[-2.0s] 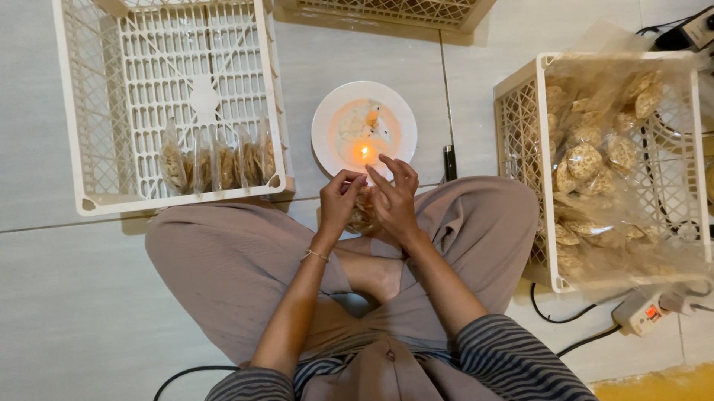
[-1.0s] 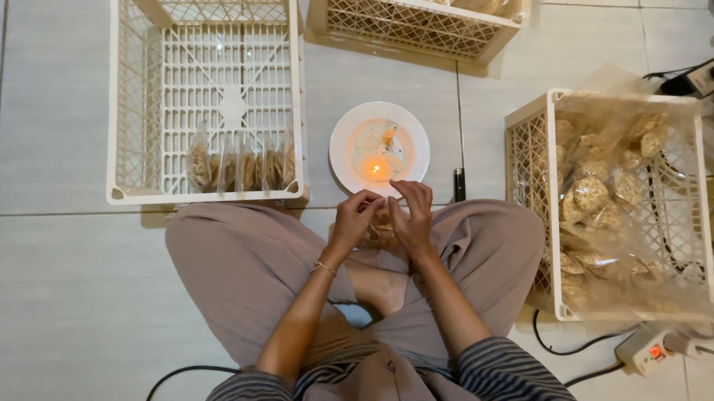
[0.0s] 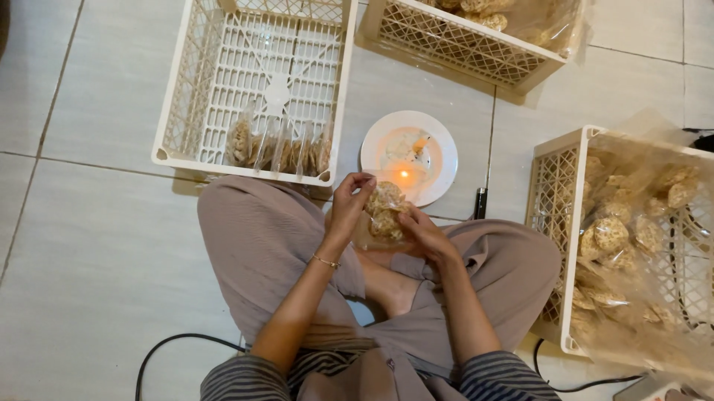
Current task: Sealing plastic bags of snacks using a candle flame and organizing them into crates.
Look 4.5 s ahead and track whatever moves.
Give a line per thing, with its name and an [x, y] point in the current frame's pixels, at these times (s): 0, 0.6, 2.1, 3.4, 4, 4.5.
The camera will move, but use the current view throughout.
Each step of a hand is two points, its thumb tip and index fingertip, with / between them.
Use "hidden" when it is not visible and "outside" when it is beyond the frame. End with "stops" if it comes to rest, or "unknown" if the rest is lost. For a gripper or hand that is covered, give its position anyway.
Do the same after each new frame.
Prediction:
clear plastic bag of round crackers: [383, 212] [404, 198] [210, 111] [204, 143] stops
left hand: [373, 178]/[371, 174] [403, 209]/[395, 207] [204, 116]/[188, 100] [208, 147]/[209, 144] [270, 97]/[258, 94] [262, 119]/[248, 131]
right hand: [389, 205]/[399, 199] [399, 205]/[399, 189] [396, 213]/[393, 198] [388, 223]/[385, 209] stops

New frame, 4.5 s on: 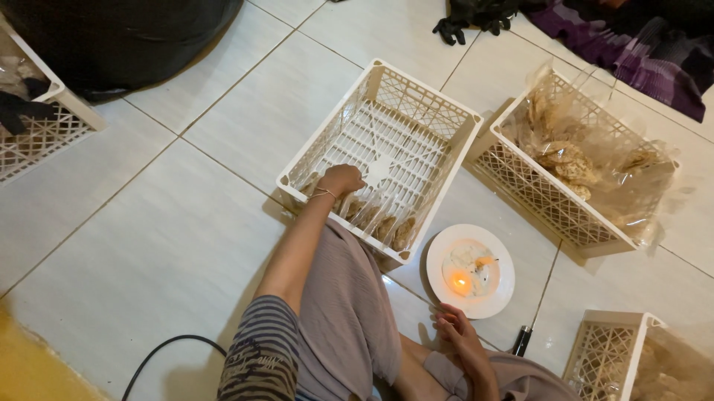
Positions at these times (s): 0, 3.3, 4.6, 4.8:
clear plastic bag of round crackers: hidden outside [462, 311] [454, 321]
left hand: [365, 185]/[352, 189] [447, 233]/[452, 229] [479, 313]/[475, 291] [479, 318]/[466, 297]
right hand: [441, 318]/[438, 305] outside [469, 320]/[476, 298] [459, 320]/[465, 305]

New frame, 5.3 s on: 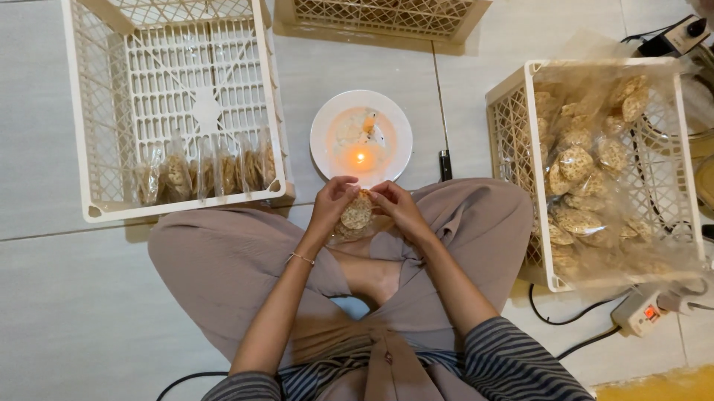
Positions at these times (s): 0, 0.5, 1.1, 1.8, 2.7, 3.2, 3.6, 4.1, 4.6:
clear plastic bag of round crackers: [355, 213] [361, 213] [367, 215] [365, 211] [355, 205] [356, 207] [362, 207] [367, 205] [369, 204]
left hand: [361, 186]/[357, 178] [351, 181]/[354, 180] [346, 179]/[355, 178] [349, 185]/[351, 173] [341, 185]/[344, 181] [343, 189]/[347, 184] [358, 194]/[360, 187] [361, 189]/[359, 190] [365, 188]/[361, 192]
right hand: [368, 192]/[368, 187] [376, 185]/[375, 182] [393, 180]/[401, 160] [392, 183]/[392, 169] [381, 184]/[383, 175] [381, 186]/[386, 177] [381, 188]/[385, 181] [384, 186]/[389, 177] [383, 186]/[388, 176]

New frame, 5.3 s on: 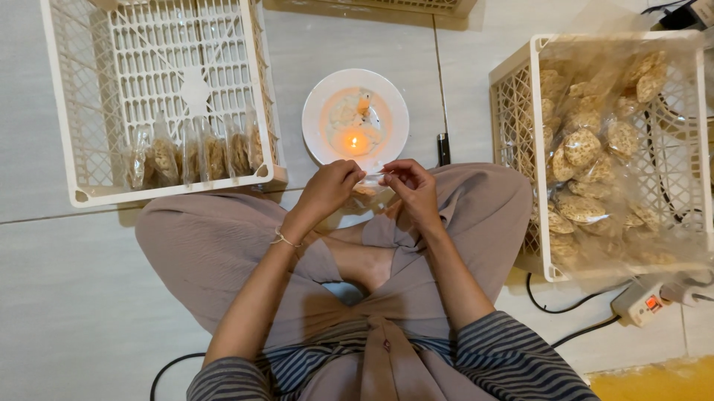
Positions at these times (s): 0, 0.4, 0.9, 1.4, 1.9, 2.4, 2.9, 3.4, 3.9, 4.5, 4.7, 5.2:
left hand: [362, 174]/[361, 181] [360, 172]/[361, 179] [360, 172]/[361, 181] [361, 175]/[363, 184] [364, 176]/[363, 177] [365, 184]/[365, 184] [358, 171]/[359, 177] [361, 170]/[363, 170] [340, 166]/[337, 158] [338, 164]/[336, 164] [339, 165]/[337, 163] [331, 164]/[331, 165]
right hand: [384, 176]/[387, 164] [380, 178]/[384, 163] [376, 183]/[382, 164] [375, 183]/[375, 170] [374, 181]/[373, 179] [376, 177]/[375, 170] [379, 170]/[375, 167] [377, 167]/[376, 165] [383, 160]/[378, 161] stops

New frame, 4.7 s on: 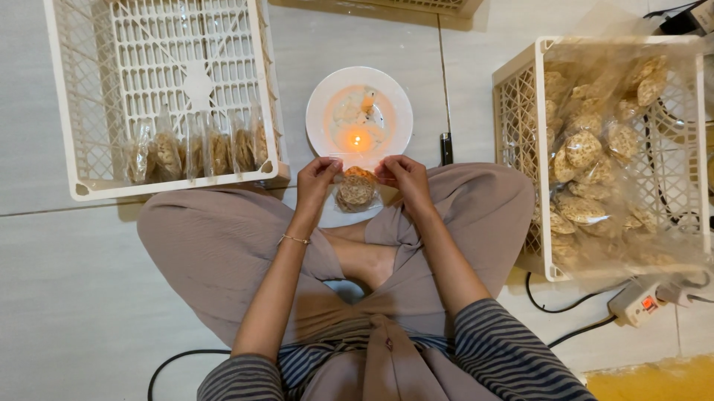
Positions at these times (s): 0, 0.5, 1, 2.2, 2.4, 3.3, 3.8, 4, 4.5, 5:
left hand: [342, 162]/[340, 160] [333, 161]/[333, 162] [327, 162]/[329, 167] [319, 165]/[318, 169] [319, 166]/[319, 169] [321, 162]/[321, 167] [324, 162]/[325, 166] [325, 161]/[326, 165] [332, 160]/[334, 166] [333, 157]/[334, 161]
right hand: [385, 159]/[380, 161] [380, 157]/[376, 159] [373, 156]/[370, 156] [365, 156]/[367, 161] [362, 156]/[365, 159] [364, 154]/[367, 158] [368, 156]/[371, 159] [371, 156]/[372, 160] [378, 156]/[379, 158] [380, 154]/[380, 154]

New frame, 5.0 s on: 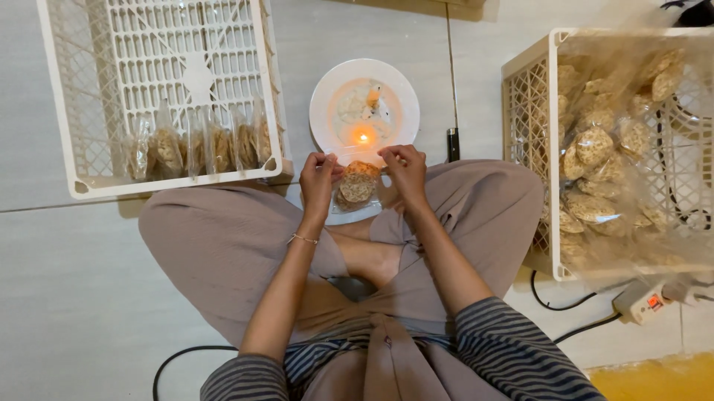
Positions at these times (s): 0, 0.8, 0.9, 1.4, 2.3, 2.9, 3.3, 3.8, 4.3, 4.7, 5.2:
clear plastic bag of round crackers: [358, 184] [358, 180] [357, 180] [357, 185] [354, 190] [357, 195] stops
left hand: [332, 156]/[333, 159] [332, 156]/[332, 159] [328, 158]/[329, 160] [345, 163]/[342, 144] [355, 166]/[350, 166] [358, 170]/[354, 171] stops
right hand: [380, 152]/[380, 152] [381, 147]/[379, 148] [377, 148]/[375, 148] [362, 157]/[360, 156] [363, 165]/[367, 148] [365, 164]/[366, 148] [366, 167]/[363, 154] [365, 168]/[361, 158] [360, 171]/[359, 156] [359, 171]/[360, 155] [360, 173]/[358, 165]

